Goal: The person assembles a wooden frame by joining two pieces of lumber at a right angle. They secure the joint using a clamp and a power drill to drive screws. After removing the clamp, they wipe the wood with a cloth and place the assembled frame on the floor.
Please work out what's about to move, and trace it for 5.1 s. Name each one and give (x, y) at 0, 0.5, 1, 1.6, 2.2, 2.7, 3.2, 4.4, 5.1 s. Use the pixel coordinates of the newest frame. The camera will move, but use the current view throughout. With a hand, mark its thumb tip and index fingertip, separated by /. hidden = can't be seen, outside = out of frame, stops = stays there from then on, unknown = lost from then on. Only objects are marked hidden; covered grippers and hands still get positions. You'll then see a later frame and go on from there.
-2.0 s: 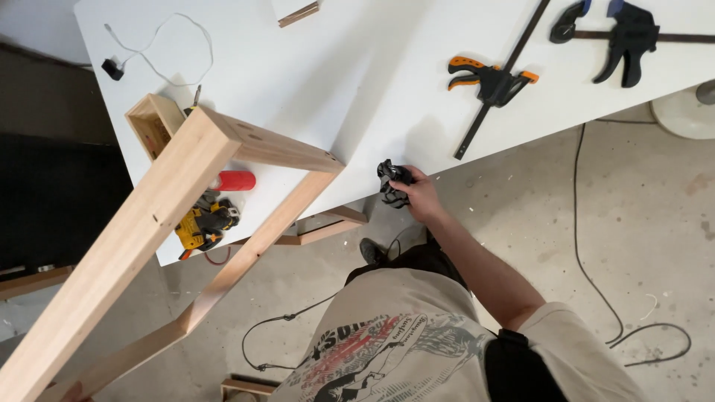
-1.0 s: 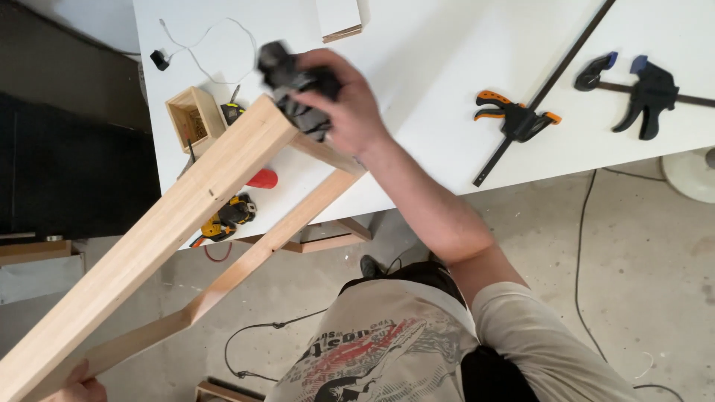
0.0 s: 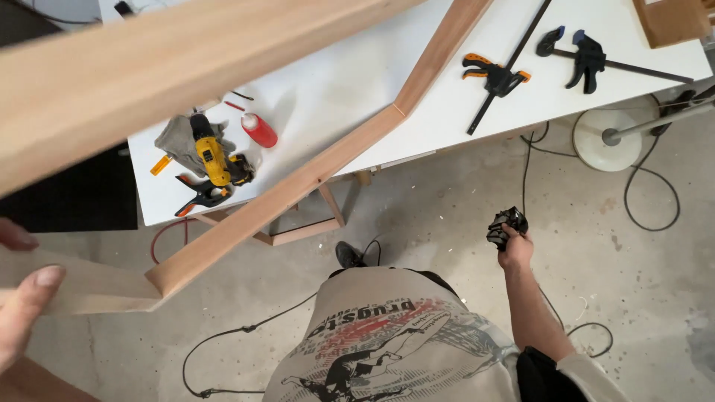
wooden frame with pencil marks: hidden hidden (502, 324) (557, 261) (446, 225) (431, 216) (420, 215) (440, 207) (439, 206)
black corner clamps: (506, 228) (523, 263) (532, 294) (545, 335) (545, 353) (547, 354) (550, 352) (540, 343) (540, 303)
right hand: (502, 225)/(512, 220) (531, 264)/(543, 262) (548, 297)/(555, 295) (559, 335)/(568, 337) (558, 352)/(567, 353) (557, 351)/(567, 351) (558, 347)/(566, 346) (548, 337)/(558, 335) (556, 304)/(561, 290)

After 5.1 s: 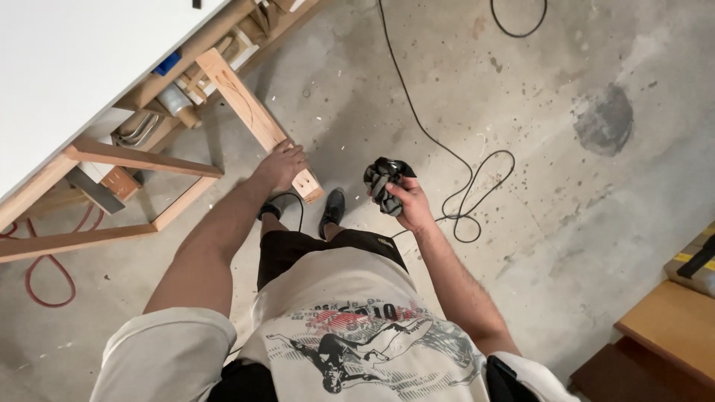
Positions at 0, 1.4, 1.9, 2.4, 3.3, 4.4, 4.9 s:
wooden frame with pencil marks: (259, 123) (261, 134) (257, 133) (265, 130) (279, 124) (398, 153) (414, 132)
plain wooden frame: (101, 199) (101, 199) (101, 199) (87, 206) (109, 274) (265, 203) (263, 179)
black corner clamps: (387, 184) outside (5, 123) stops
left hand: (291, 174)/(304, 166) (293, 176)/(299, 168) (296, 188)/(302, 173) (68, 181)/(73, 177) (87, 266)/(99, 269) (285, 222)/(267, 222) (281, 197)/(264, 198)
right hand: (382, 185)/(384, 167) (10, 147)/outside (231, 147)/(236, 108) (256, 134)/(278, 117) (269, 132)/(285, 112) (394, 157)/(408, 146) (408, 140)/(422, 128)

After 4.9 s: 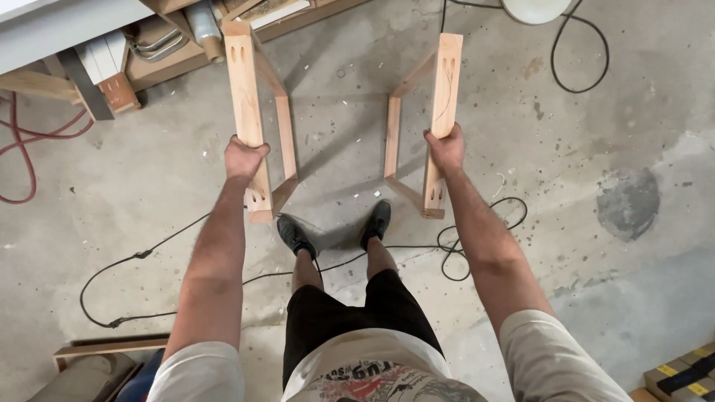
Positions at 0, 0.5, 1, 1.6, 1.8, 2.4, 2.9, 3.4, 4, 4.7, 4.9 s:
wooden frame with pencil marks: (436, 125) (442, 123) (453, 125) (447, 125) (445, 123) stops
left hand: (268, 147)/(250, 144) (263, 164)/(232, 136) (275, 214)/(248, 193) (267, 209)/(243, 201) stops
right hand: (426, 131)/(446, 125) (428, 155)/(463, 138) (440, 206)/(473, 193) (437, 204)/(448, 202) (434, 205)/(449, 203) stops

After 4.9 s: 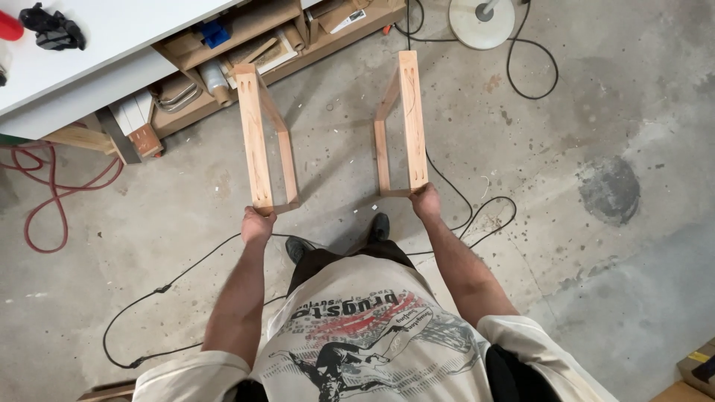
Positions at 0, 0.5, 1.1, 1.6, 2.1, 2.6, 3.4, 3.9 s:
wooden frame with pencil marks: (408, 124) (408, 123) (407, 124) (408, 123) (408, 124) (406, 124) (404, 121) (331, 116)
left hand: (274, 214)/(255, 213) (275, 214)/(256, 213) (275, 214)/(255, 214) (274, 214)/(256, 214) (275, 213)/(256, 212) (276, 211)/(256, 210) (273, 168)/(251, 164) (271, 151)/(253, 157)
right hand: (409, 195)/(421, 189) (410, 196)/(421, 191) (411, 196)/(422, 190) (410, 195)/(422, 190) (412, 195)/(423, 190) (411, 195)/(420, 190) (396, 140)/(414, 138) (327, 140)/(344, 132)

